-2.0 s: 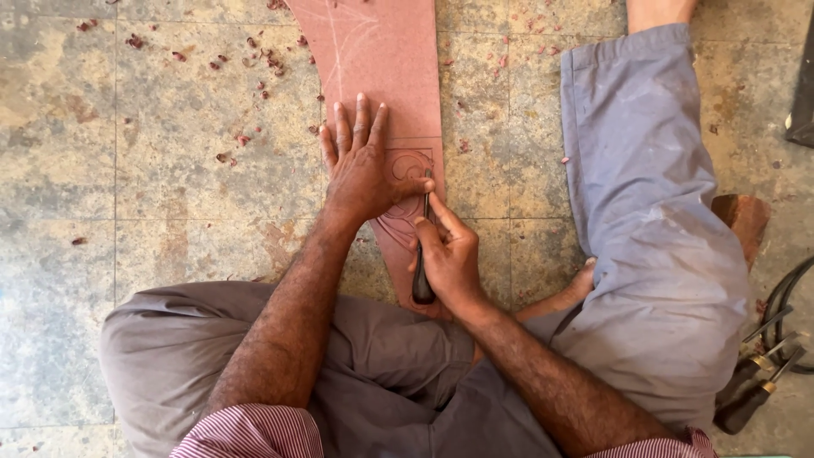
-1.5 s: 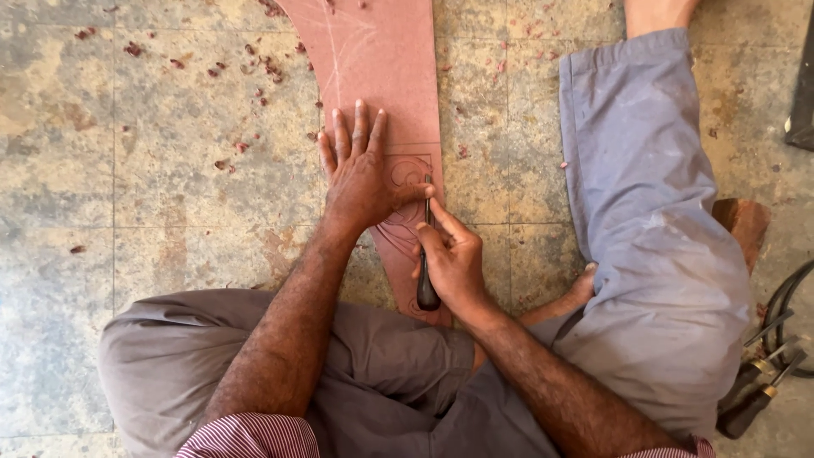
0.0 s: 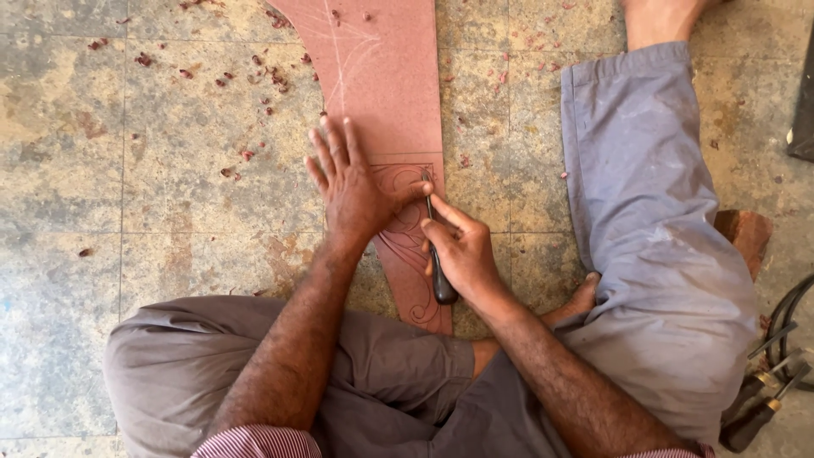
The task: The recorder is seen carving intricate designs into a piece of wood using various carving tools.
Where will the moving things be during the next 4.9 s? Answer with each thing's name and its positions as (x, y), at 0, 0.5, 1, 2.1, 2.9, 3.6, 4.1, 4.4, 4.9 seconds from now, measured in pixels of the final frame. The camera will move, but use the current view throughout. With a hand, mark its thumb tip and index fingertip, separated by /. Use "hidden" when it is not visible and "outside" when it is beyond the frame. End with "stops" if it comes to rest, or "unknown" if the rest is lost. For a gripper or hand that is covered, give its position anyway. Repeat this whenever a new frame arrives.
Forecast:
carving gouge with bulbous black handle: (438, 249) (437, 250) (437, 249) (443, 245) (454, 253) (433, 256) (438, 253) (436, 248) (437, 245)
left hand: (429, 194)/(348, 121) (431, 191)/(335, 127) (428, 191)/(336, 127) (424, 183)/(336, 126) (345, 159)/(296, 119) (420, 198)/(326, 117) (421, 194)/(322, 116) (419, 189)/(324, 114) (419, 187)/(323, 115)

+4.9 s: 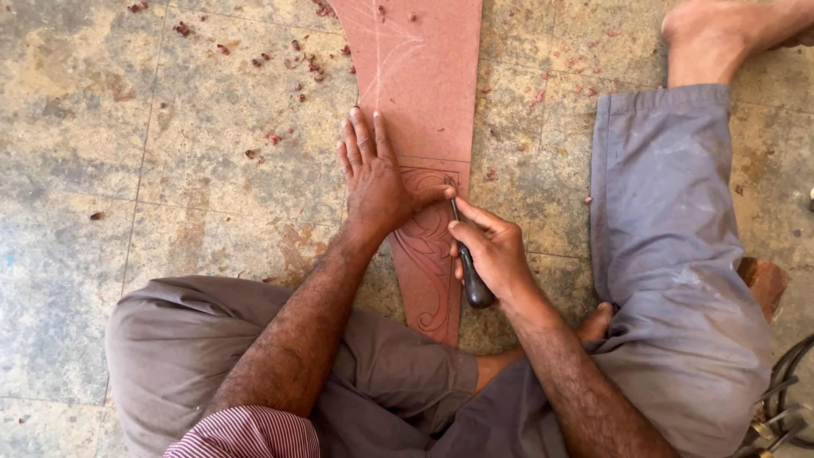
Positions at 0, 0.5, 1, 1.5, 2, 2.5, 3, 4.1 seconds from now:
carving gouge with bulbous black handle: (464, 251) (465, 252) (465, 245) (513, 221) (514, 191) (463, 223) (462, 223) (457, 219)
left hand: (454, 194)/(372, 114) (453, 197)/(370, 116) (448, 191)/(371, 112) (363, 146)/(356, 129) (498, 258)/(493, 203) (438, 189)/(445, 211) (434, 182)/(440, 191) (425, 180)/(433, 189)
right hand: (453, 229)/(455, 200) (454, 230)/(455, 201) (453, 221)/(452, 193) (505, 201)/(506, 174) (500, 169)/(492, 154) (448, 196)/(437, 176) (446, 196)/(434, 177) (437, 192)/(423, 177)

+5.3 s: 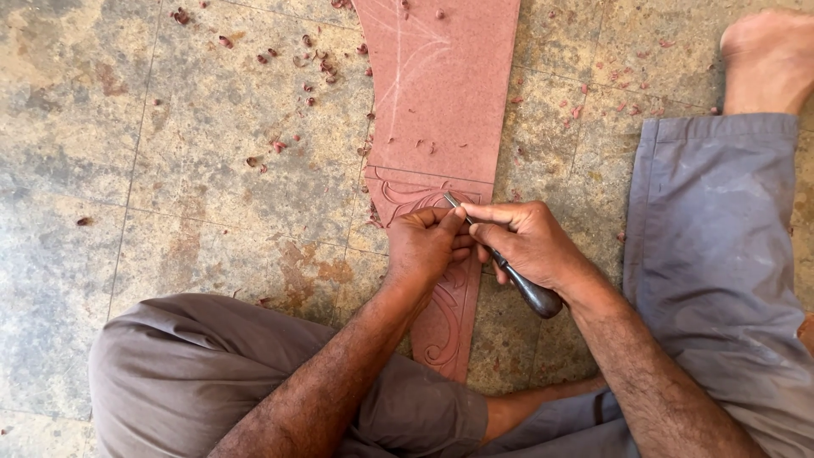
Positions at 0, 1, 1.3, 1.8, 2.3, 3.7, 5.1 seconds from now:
carving gouge with bulbous black handle: (500, 260) (499, 263) (498, 263) (495, 260) (489, 258) (491, 259) (491, 246)
left hand: (459, 210)/(468, 220) (460, 209)/(468, 219) (457, 209)/(466, 219) (452, 210)/(463, 221) (450, 209)/(462, 221) (450, 211)/(459, 224) (444, 217)/(447, 209)

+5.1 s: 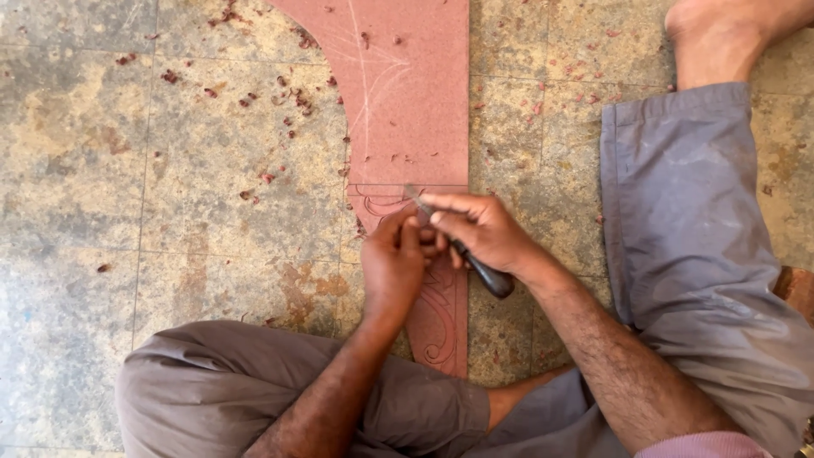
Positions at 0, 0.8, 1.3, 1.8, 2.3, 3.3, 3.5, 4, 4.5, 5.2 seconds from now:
carving gouge with bulbous black handle: (460, 247) (471, 262) (476, 261) (468, 258) (477, 259) (469, 255) stops
left hand: (414, 225)/(418, 217) (434, 224)/(438, 232) (435, 222)/(440, 229) (428, 222)/(433, 228) (438, 219)/(443, 226) (430, 218)/(434, 224) (430, 218)/(434, 224) (432, 219)/(436, 225) (429, 218)/(433, 226) (420, 222)/(422, 226)
right hand: (438, 226)/(419, 205) (454, 250)/(441, 222) (456, 246)/(442, 224) (448, 245)/(433, 220) (458, 243)/(444, 219) (449, 239)/(436, 218) (446, 243)/(436, 219) (452, 243)/(440, 219) (445, 244)/(433, 220) (447, 248)/(431, 221)

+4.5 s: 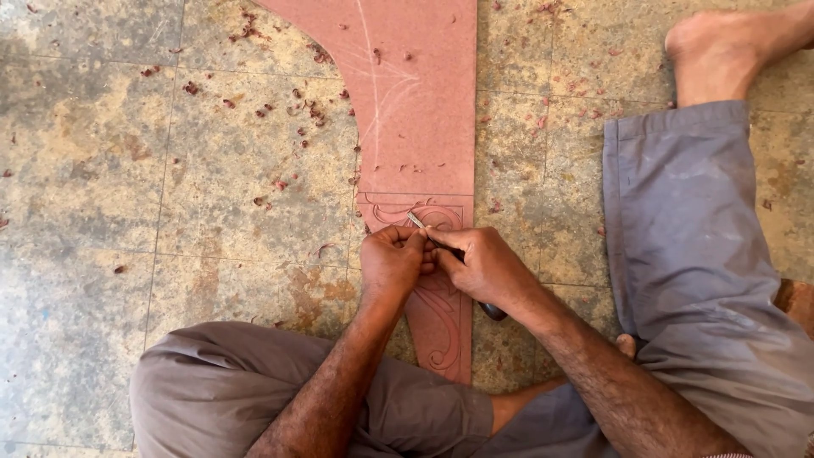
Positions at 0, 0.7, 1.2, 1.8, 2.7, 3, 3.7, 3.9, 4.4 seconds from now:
carving gouge with bulbous black handle: (457, 267) (455, 270) (517, 228) (504, 233) (558, 256) (563, 271) (559, 267) (558, 268) hidden
left hand: (423, 231)/(427, 238) (414, 235)/(417, 238) (455, 251)/(457, 208) (353, 233)/(353, 224) (514, 242)/(481, 217) (506, 253)/(490, 242) (446, 197)/(409, 146) (440, 204)/(403, 147) (412, 261)/(388, 228)
right hand: (437, 256)/(426, 233) (439, 260)/(424, 233) (498, 201)/(490, 176) (488, 217)/(478, 195) (542, 228)/(534, 206) (545, 242)/(538, 218) (546, 238)/(541, 217) (544, 243)/(539, 221) (527, 261)/(524, 235)

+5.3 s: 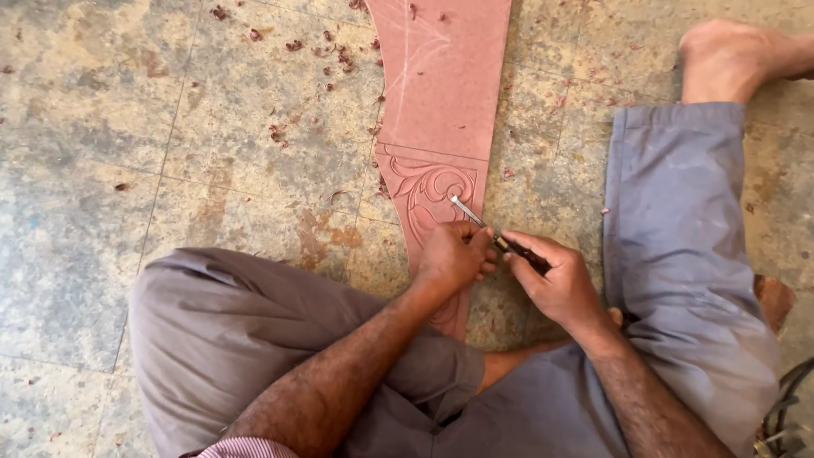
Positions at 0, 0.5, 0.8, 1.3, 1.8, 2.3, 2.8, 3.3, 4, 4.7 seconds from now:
bent chisel with brass ferrule and dark handle: (504, 240) (503, 241) (503, 240) (503, 241) (498, 232) (529, 217) (516, 224) (515, 220) (540, 215) (514, 232)
left hand: (491, 230)/(493, 245) (492, 232)/(493, 245) (494, 230)/(495, 245) (492, 231)/(495, 245) (486, 226)/(492, 239) (440, 183)/(417, 143) (477, 208)/(452, 165) (487, 277)/(498, 206) (441, 177)/(415, 129) (478, 204)/(395, 144)
right hand: (511, 257)/(507, 231) (511, 257)/(505, 233) (509, 255)/(505, 233) (509, 256)/(505, 232) (502, 248)/(501, 224) (531, 230)/(532, 206) (522, 237)/(517, 213) (519, 228)/(511, 211) (536, 231)/(538, 204) (515, 246)/(514, 220)

